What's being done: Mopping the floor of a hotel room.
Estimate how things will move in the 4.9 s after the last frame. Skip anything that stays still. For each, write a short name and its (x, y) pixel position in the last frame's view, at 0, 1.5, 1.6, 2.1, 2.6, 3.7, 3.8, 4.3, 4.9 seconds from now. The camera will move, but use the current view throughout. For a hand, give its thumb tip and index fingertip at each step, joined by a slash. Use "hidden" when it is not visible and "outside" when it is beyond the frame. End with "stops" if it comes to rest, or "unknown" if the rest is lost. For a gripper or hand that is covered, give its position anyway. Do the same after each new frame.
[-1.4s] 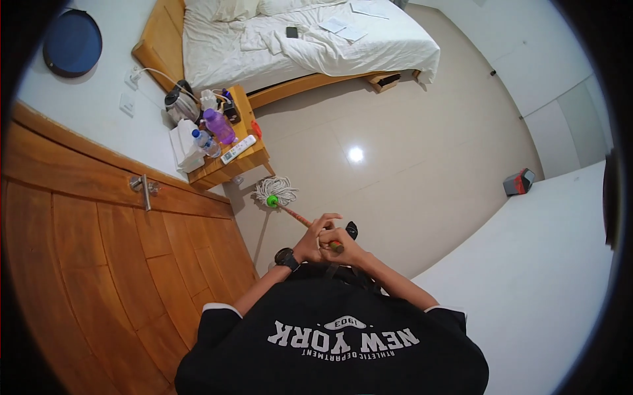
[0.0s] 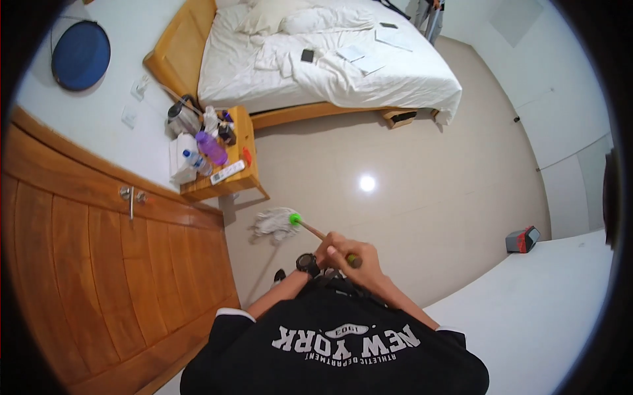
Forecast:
string mop with green hub and orange handle: (295, 219) (372, 183) (362, 187) (244, 229) (366, 198) (329, 215) (335, 213) (279, 219) (320, 220)
left hand: (354, 256)/(350, 250) (352, 229)/(344, 232) (344, 232)/(337, 235) (317, 253)/(309, 251) (364, 242)/(357, 238) (335, 262)/(330, 255) (335, 261)/(330, 253) (289, 265)/(282, 260) (325, 283)/(326, 276)
right hand: (335, 249)/(343, 258) (316, 234)/(325, 238) (305, 240)/(317, 245) (304, 252)/(312, 254) (343, 242)/(348, 243) (309, 263)/(314, 268) (311, 260)/(313, 264) (248, 263)/(259, 266) (299, 274)/(311, 284)

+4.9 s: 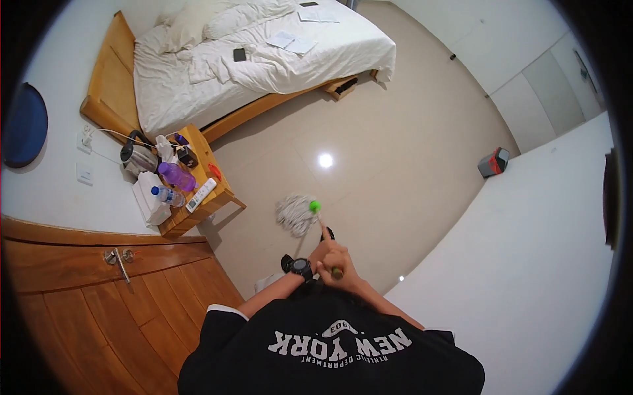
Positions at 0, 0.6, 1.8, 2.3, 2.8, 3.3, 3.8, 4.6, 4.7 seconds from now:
string mop with green hub and orange handle: (315, 206) (268, 235) (267, 231) (301, 208) (271, 232) (329, 186) (238, 247) (264, 228) (251, 234)
left hand: (343, 264)/(340, 256) (314, 270)/(304, 261) (341, 262)/(331, 257) (345, 248)/(331, 247) (348, 263)/(340, 260) (334, 254)/(325, 253) (339, 265)/(328, 262) (319, 258)/(307, 257) (315, 258)/(303, 258)
right hand: (318, 265)/(334, 269) (285, 280)/(306, 275) (313, 257)/(339, 264) (319, 245)/(337, 255) (331, 254)/(351, 266) (304, 275)/(311, 275) (319, 268)/(344, 269) (296, 268)/(311, 264) (297, 271)/(312, 266)

